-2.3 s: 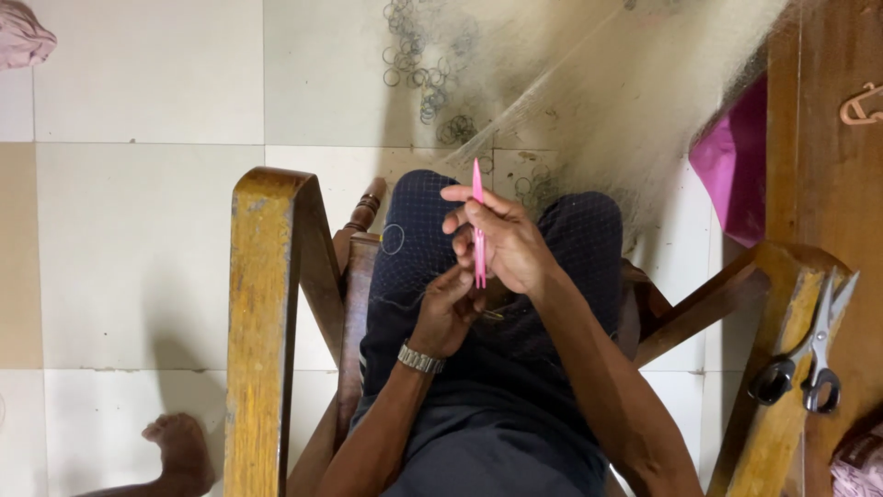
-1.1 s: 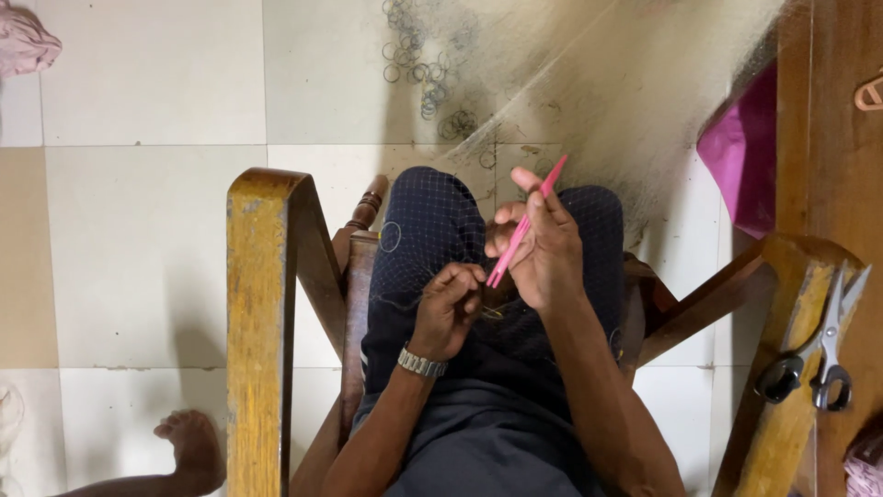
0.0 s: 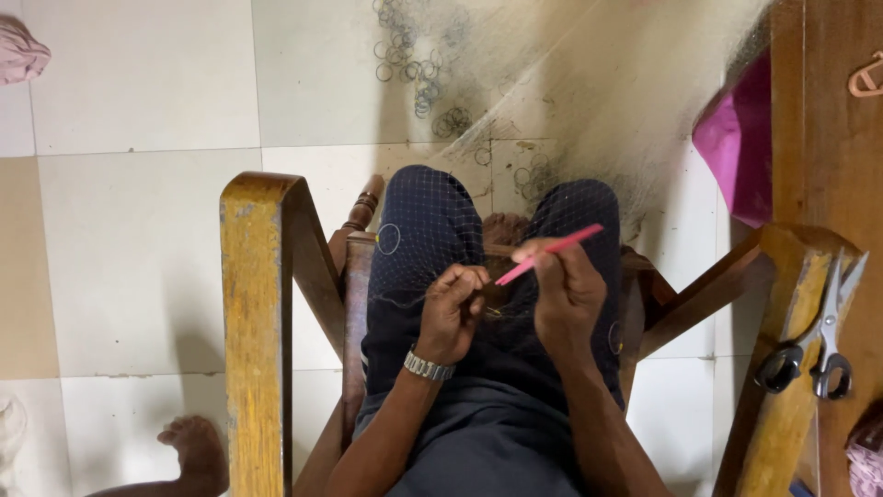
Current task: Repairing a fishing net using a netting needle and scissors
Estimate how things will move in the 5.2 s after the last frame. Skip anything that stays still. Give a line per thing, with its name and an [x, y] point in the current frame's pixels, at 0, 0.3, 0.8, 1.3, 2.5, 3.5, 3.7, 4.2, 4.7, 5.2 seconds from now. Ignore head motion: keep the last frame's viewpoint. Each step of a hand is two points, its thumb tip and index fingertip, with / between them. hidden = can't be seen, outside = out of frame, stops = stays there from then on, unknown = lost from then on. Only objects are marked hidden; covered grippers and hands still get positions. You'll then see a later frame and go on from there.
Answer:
pink netting needle: [548, 251] [509, 238] [507, 305] [512, 301] [543, 272] [513, 281] [523, 274] [647, 251] [519, 280] [519, 284]
left hand: [474, 271]/[476, 285] [462, 266]/[464, 280] [459, 258]/[462, 272] [462, 266]/[465, 278] [472, 264]/[473, 276] [464, 238]/[465, 248] [464, 245]/[465, 254] [458, 268]/[462, 279] stops
right hand: [543, 247]/[529, 250] [515, 251]/[506, 235] [515, 320]/[507, 290] [524, 312]/[519, 298] [534, 284]/[537, 298] [519, 301]/[514, 291] [534, 295]/[526, 281] [626, 262]/[616, 230] [538, 290]/[526, 278] [535, 295]/[530, 287]

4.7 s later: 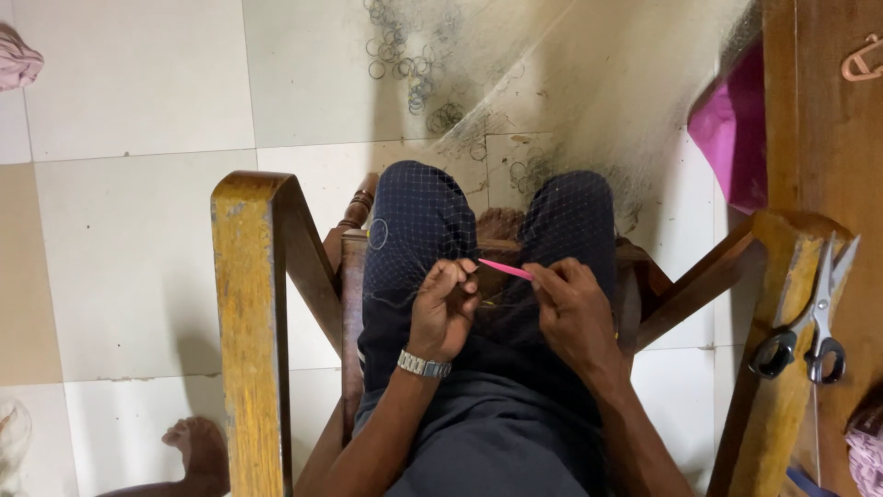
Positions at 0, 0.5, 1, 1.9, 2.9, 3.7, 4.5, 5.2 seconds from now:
pink netting needle: [515, 272] [515, 276] [454, 257] [307, 388] [266, 441] outside outside [213, 404]
translucent fishing net: [573, 124] [578, 126] [576, 127] [561, 125] [551, 130] stops
left hand: [453, 265]/[456, 276] [457, 265]/[459, 277] [455, 271]/[456, 284] [440, 271]/[443, 280] [436, 276]/[437, 275] [437, 277]/[438, 274] [461, 286]/[441, 277] [472, 298]/[444, 276]
right hand: [534, 281]/[522, 270] [531, 287]/[526, 279] [464, 259]/[463, 256] [325, 367]/[325, 376] [287, 416]/[293, 421] [253, 466]/[266, 470] [248, 477]/[257, 475] [245, 375]/[245, 378]

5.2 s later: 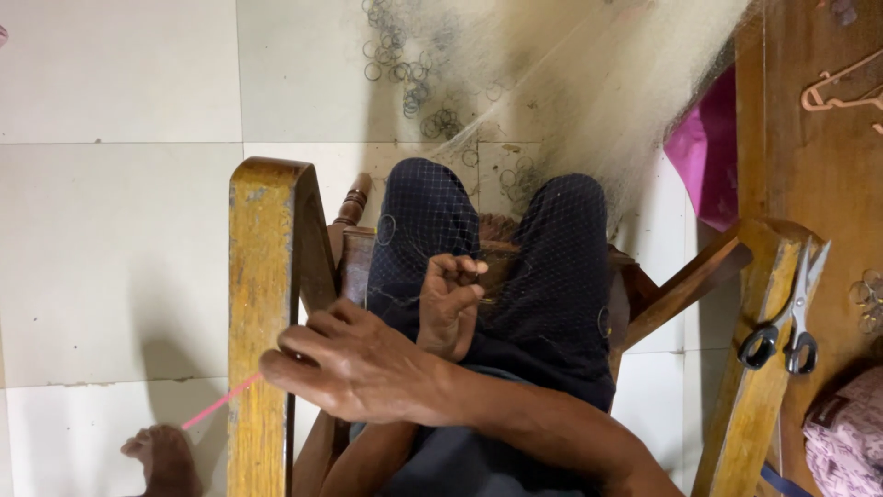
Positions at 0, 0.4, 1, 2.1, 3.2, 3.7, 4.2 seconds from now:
pink netting needle: [246, 385] [238, 353] [424, 263] [365, 264] [529, 245] [521, 248] [467, 270]
translucent fishing net: [563, 130] [558, 126] [546, 123] [552, 124] [557, 122] stops
left hand: [480, 293]/[453, 271] [478, 268]/[449, 267] [470, 270]/[449, 265] [451, 255]/[461, 274] [461, 256]/[460, 278] stops
right hand: [277, 356]/[278, 359] [273, 335]/[264, 338] [442, 268]/[436, 267] [391, 259]/[377, 257] [551, 235]/[535, 237] [538, 243]/[525, 242] [469, 287]/[468, 262]

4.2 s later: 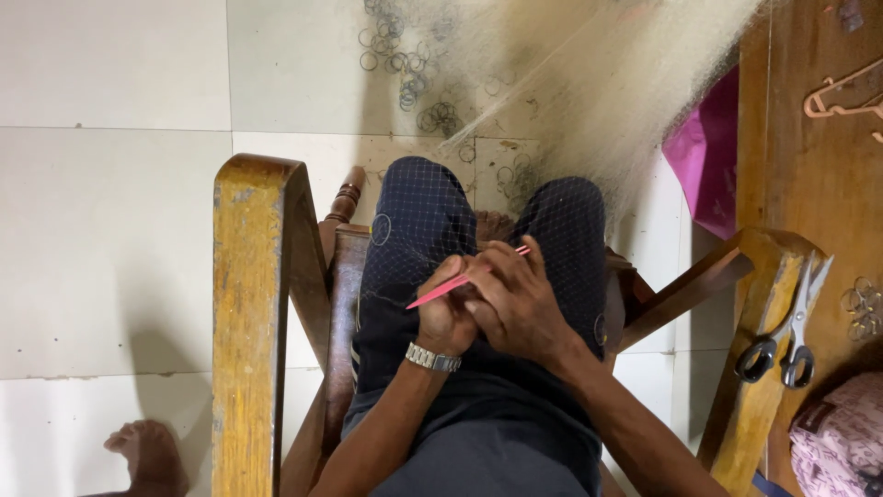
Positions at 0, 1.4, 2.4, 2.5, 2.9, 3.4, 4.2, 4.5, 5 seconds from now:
pink netting needle: [462, 279] [689, 434] hidden hidden [538, 232] [530, 222] [514, 222] [499, 247] [471, 292]
left hand: [455, 258]/[462, 280] [452, 267]/[456, 285] [480, 275]/[451, 272] [478, 276]/[446, 273] [476, 276]/[444, 278] [475, 273]/[442, 279] [473, 274]/[441, 281] [476, 275]/[443, 278] [471, 269]/[440, 270]
right hand: [464, 297]/[464, 271] [649, 419]/[657, 406] unknown

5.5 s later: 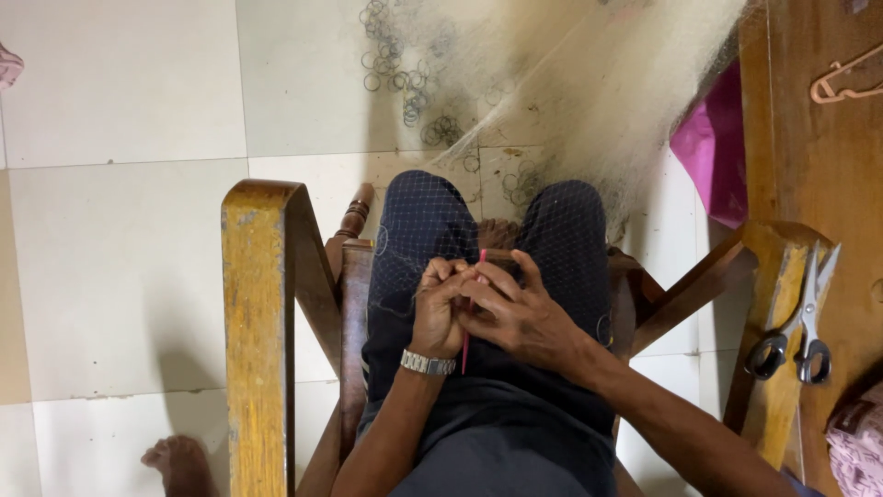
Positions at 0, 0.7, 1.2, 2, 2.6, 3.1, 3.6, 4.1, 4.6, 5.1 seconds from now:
pink netting needle: [473, 311] [379, 440] hidden hidden [527, 319] [529, 323] [522, 257] [484, 265] [393, 337] [348, 397]
translucent fishing net: [566, 135] [561, 138] [550, 138] [556, 139] [601, 141] [602, 141] [590, 131] [577, 128] [576, 132] [570, 131]
left hand: [471, 272]/[446, 278] [472, 288]/[445, 291] [464, 289]/[440, 293] [469, 292]/[450, 291] [494, 268]/[490, 260] [477, 260]/[477, 259] [471, 265]/[475, 270] [474, 277]/[476, 277] [469, 293]/[466, 281] [465, 274]/[461, 275]
right hand: [470, 314]/[459, 310] [355, 467]/[348, 474] outside outside [530, 330]/[531, 292] [534, 337]/[530, 304] [544, 263]/[526, 256] [493, 268]/[482, 253] [418, 330]/[406, 329] [359, 373]/[361, 386]

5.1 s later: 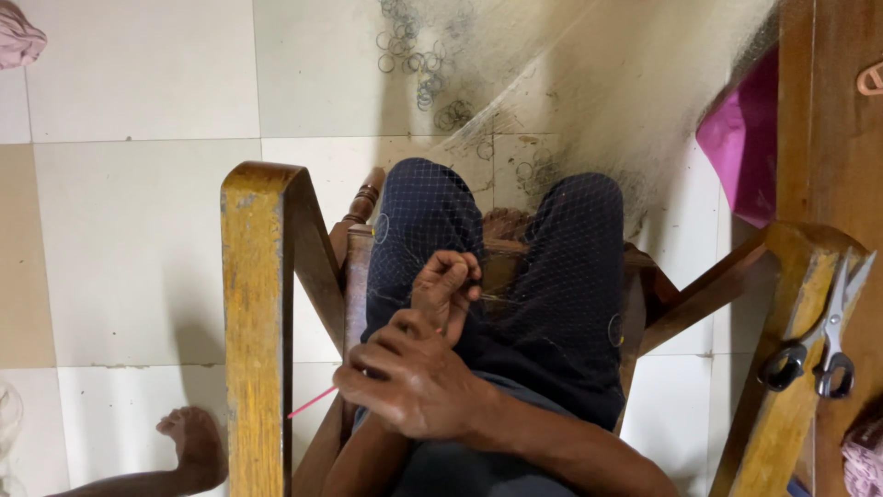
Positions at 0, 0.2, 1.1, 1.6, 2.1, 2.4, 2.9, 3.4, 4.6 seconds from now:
pink netting needle: [331, 391] [302, 408] [258, 456] [465, 241] [503, 275] [467, 250] [462, 255] [528, 260] [458, 335]
translucent fishing net: [579, 123] [577, 122] [553, 126] [540, 120] [546, 121] [549, 120] [530, 119] [546, 122] [559, 121]
right hand: [343, 367]/[345, 380] [317, 386]/[321, 395] [218, 490]/[213, 475] [478, 268]/[458, 255] [517, 283]/[508, 272] [471, 266]/[475, 245] [452, 255]/[449, 245] [522, 260]/[508, 263] [440, 350]/[428, 338]

